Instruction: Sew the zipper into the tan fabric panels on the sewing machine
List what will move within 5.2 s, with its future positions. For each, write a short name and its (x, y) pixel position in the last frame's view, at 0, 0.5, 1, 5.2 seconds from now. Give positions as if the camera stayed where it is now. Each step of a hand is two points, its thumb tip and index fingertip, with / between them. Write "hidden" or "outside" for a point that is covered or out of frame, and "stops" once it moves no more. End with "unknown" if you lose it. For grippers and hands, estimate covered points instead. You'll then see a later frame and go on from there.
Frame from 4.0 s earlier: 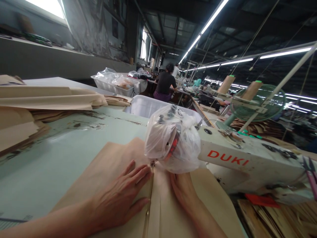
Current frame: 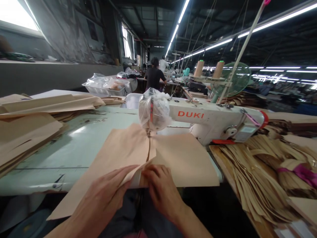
tan fabric panels with zipper: (148, 159) (148, 155) (145, 157) (148, 142)
left hand: (131, 181)/(141, 169) (130, 163)/(131, 176) (127, 164)/(132, 175) (141, 172)/(149, 149)
right hand: (154, 182)/(145, 174) (157, 172)/(152, 171) (152, 179)/(145, 178) (153, 134)/(149, 133)

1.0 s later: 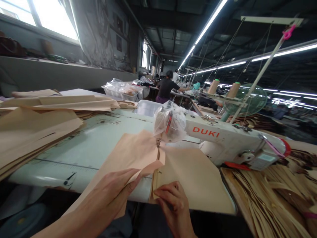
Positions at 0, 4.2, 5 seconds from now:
tan fabric panels with zipper: (158, 171) (157, 153) (157, 149)
left hand: (145, 176)/(146, 189) (151, 185)/(160, 162) (153, 172)/(162, 152)
right hand: (160, 196)/(154, 193) (162, 145)/(159, 143) (164, 154)/(157, 149)

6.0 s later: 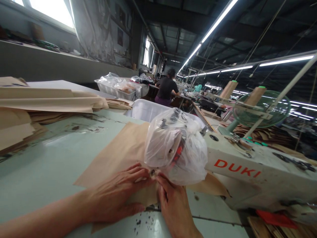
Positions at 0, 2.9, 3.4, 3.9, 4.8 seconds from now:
tan fabric panels with zipper: (148, 173) (174, 213) (176, 202) (176, 206) (172, 205)
left hand: (142, 204)/(157, 183) (140, 213)/(154, 195) (146, 195)/(157, 190) (142, 186)/(154, 188) (143, 181)/(150, 185)
right hand: (164, 186)/(154, 175) outside unknown

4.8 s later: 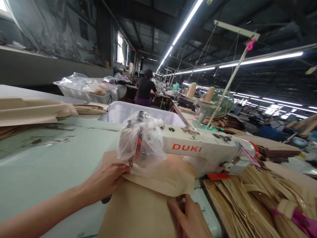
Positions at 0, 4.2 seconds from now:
tan fabric panels with zipper: (149, 188) (153, 177)
left hand: (121, 176)/(129, 178) (115, 199)/(127, 184)
right hand: (173, 200)/(175, 202) (125, 200)/(134, 181)

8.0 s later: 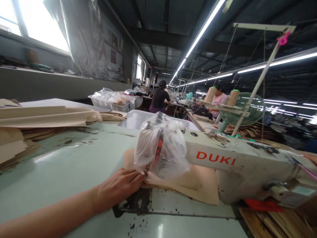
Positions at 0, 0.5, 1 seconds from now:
left hand: (142, 181)/(145, 181) (140, 185)/(145, 188) (140, 178)/(144, 181)

